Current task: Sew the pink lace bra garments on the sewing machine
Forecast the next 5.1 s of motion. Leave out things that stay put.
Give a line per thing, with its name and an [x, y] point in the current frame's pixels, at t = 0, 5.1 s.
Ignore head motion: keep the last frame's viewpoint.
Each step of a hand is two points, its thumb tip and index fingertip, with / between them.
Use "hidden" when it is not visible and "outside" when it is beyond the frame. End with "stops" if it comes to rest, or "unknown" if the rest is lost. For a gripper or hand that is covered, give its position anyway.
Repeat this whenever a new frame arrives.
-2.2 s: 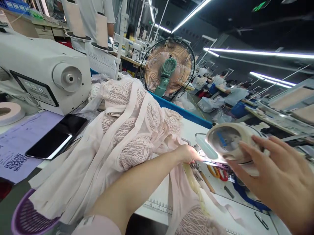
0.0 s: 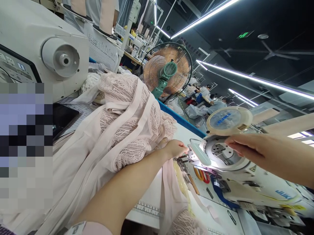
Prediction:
left hand: [188, 152]/[185, 155] [208, 133]/[206, 134]

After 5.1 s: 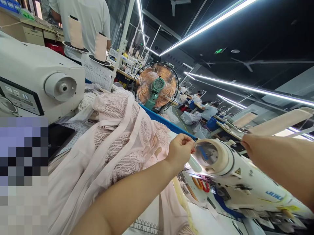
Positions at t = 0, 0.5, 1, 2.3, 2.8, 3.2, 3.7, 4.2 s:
thin sewing thread: [194, 142] [203, 144] [218, 155] [192, 134] [195, 167] [177, 175] [179, 169] [181, 163]
left hand: [194, 142]/[192, 143] [201, 138]/[198, 140] [185, 132]/[184, 133] [193, 134]/[192, 135] [200, 220]/[204, 217] [171, 188]/[173, 183] [179, 177]/[175, 172] [179, 163]/[179, 165]

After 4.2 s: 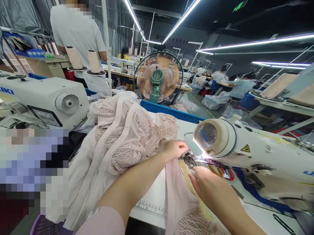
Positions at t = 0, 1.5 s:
left hand: [186, 151]/[186, 153] [232, 218]/[234, 216]
right hand: [193, 174]/[199, 182] [225, 217]/[220, 229]

